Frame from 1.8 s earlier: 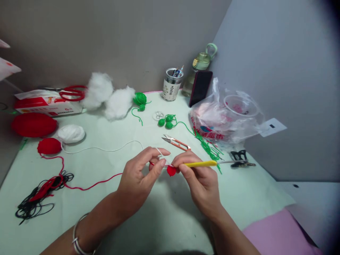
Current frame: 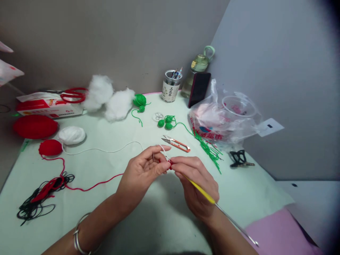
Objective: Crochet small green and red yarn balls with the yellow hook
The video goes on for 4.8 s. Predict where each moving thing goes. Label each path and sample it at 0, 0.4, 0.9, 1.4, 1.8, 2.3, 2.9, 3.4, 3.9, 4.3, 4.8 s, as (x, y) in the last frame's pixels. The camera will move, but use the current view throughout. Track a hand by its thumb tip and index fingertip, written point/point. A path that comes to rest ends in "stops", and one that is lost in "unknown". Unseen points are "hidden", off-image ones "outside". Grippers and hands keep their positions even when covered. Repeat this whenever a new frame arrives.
yellow crochet hook: (203, 193) (190, 212) (208, 164) (200, 185) (204, 166) (212, 158) (211, 191) (210, 179) (190, 214) (210, 175) (216, 169)
small red and white crochet piece: (171, 164) (174, 169) (170, 168) (168, 171) (171, 167) (170, 169) (171, 165) (169, 167) (174, 168) (170, 171) (165, 165)
left hand: (170, 160)/(171, 150) (176, 166)/(175, 148) (172, 166)/(172, 149) (172, 161)/(175, 150) (175, 166)/(173, 147) (172, 163)/(173, 150) (172, 161)/(170, 146) (168, 160)/(169, 148) (175, 163)/(175, 150) (174, 167)/(175, 151) (171, 161)/(174, 151)
right hand: (177, 170)/(168, 168) (175, 180)/(165, 174) (188, 160)/(180, 162) (177, 168)/(170, 164) (181, 161)/(174, 161) (193, 159)/(184, 162) (181, 170)/(173, 168) (183, 169)/(173, 171) (173, 179)/(165, 174) (184, 166)/(176, 167) (190, 162)/(181, 162)

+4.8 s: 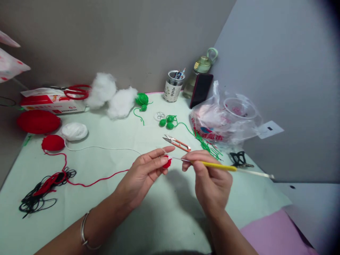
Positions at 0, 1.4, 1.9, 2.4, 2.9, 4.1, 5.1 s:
yellow crochet hook: (218, 166) (187, 201) (209, 168) (204, 163) (208, 160) (216, 195) (204, 164)
small red and white crochet piece: (167, 162) (170, 163) (169, 165) (172, 166) (171, 163) (173, 165) (170, 164)
right hand: (192, 160)/(183, 159) (175, 174)/(166, 169) (181, 164)/(174, 163) (183, 159)/(177, 160) (186, 158)/(180, 157) (185, 173)/(177, 166) (182, 160)/(175, 158)

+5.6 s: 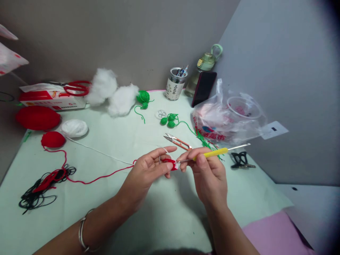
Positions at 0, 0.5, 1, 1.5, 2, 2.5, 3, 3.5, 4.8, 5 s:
yellow crochet hook: (214, 153) (225, 169) (219, 165) (209, 158) (205, 151) (207, 157) (210, 152) (208, 155) (208, 172) (208, 176)
small red and white crochet piece: (171, 164) (171, 162) (169, 160) (173, 164) (171, 166) (175, 165) (171, 168) (174, 168) stops
left hand: (175, 162)/(177, 149) (176, 158)/(176, 147) (175, 157)/(177, 149) (177, 160)/(177, 149) (178, 162)/(181, 150) (175, 157)/(180, 152) (171, 164)/(181, 154) (178, 163)/(177, 152) (176, 159)/(176, 147) (181, 167)/(177, 150)
right hand: (198, 153)/(188, 159) (196, 162)/(188, 162) (192, 160)/(184, 158) (189, 156)/(182, 155) (197, 149)/(190, 156) (192, 155)/(184, 156) (200, 152)/(193, 158) (197, 156)/(188, 159) (179, 162)/(181, 161) (180, 163)/(179, 162)

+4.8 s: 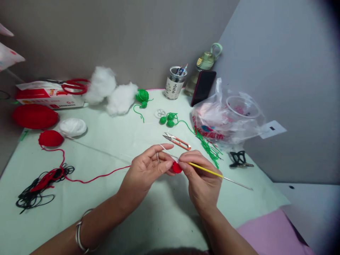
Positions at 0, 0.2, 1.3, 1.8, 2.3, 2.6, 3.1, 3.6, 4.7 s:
yellow crochet hook: (207, 171) (207, 175) (207, 153) (220, 182) (226, 177) (209, 169) (205, 164) (212, 154) (194, 189)
left hand: (175, 158)/(175, 146) (180, 166)/(176, 149) (173, 160)/(174, 147) (175, 161)/(174, 148) (174, 161)/(177, 148) (179, 165)/(176, 146) (177, 162)/(179, 150) (173, 161)/(177, 151) (174, 158)/(176, 148)
right hand: (178, 161)/(180, 160) (179, 162)/(178, 160) (193, 153)/(185, 156) (190, 171)/(181, 166) (196, 167)/(185, 163) (181, 163)/(173, 162) (184, 158)/(178, 157) (198, 154)/(188, 159) (176, 167)/(169, 162)

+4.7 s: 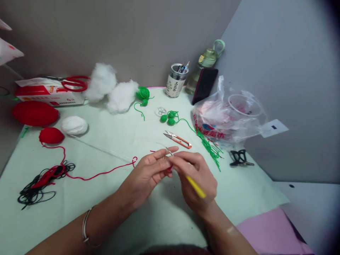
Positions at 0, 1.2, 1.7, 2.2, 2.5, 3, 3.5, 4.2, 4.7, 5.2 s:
yellow crochet hook: (196, 187) (219, 166) (213, 159) (217, 168) (207, 161) (209, 166) (208, 155) (218, 169) (209, 186) (214, 153)
small red and white crochet piece: (171, 166) (172, 162) (172, 163) (168, 159) (170, 161) (172, 164) (170, 159) (169, 160) (169, 161) (171, 162)
left hand: (176, 156)/(178, 147) (175, 159)/(176, 147) (176, 157)/(176, 144) (174, 155)/(177, 148) (178, 159)/(177, 147) (179, 162)/(176, 147) (177, 157)/(176, 148) (175, 155)/(175, 144) (178, 159)/(173, 141) (176, 160)/(173, 142)
right hand: (178, 165)/(171, 160) (193, 162)/(183, 160) (195, 157)/(184, 158) (190, 159)/(182, 155) (185, 157)/(178, 155) (186, 157)/(179, 156) (192, 152)/(184, 153) (193, 162)/(183, 162) (185, 169)/(173, 166) (198, 152)/(188, 157)

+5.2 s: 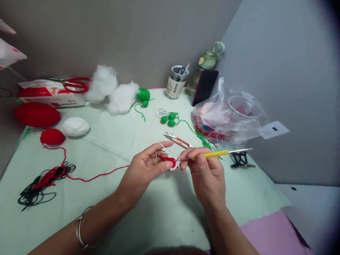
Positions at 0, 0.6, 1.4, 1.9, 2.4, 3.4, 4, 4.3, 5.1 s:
yellow crochet hook: (214, 154) (193, 199) (177, 190) (163, 183) (165, 185) (154, 176) (156, 176) (158, 179) (157, 177)
small red and white crochet piece: (171, 164) (167, 158) (163, 159) (167, 162) (164, 164) (153, 152) (157, 152) (159, 155) (156, 150)
orange thread snips: (178, 140) (178, 140) (178, 140) (178, 140) (178, 140) (178, 140) (169, 154) (169, 154) (182, 143)
left hand: (176, 162)/(173, 144) (172, 158)/(163, 137) (168, 152)/(169, 141) (174, 165)/(169, 144) (170, 161)/(166, 142) (160, 145)/(159, 135) (161, 145)/(160, 137) (165, 149)/(163, 139) (160, 146)/(160, 137)
right hand: (198, 154)/(188, 159) (176, 172)/(164, 164) (171, 172)/(158, 165) (169, 159)/(170, 164) (177, 150)/(176, 154) (184, 144)/(180, 147) (171, 154)/(165, 165) (171, 155)/(166, 166) (178, 146)/(180, 139)

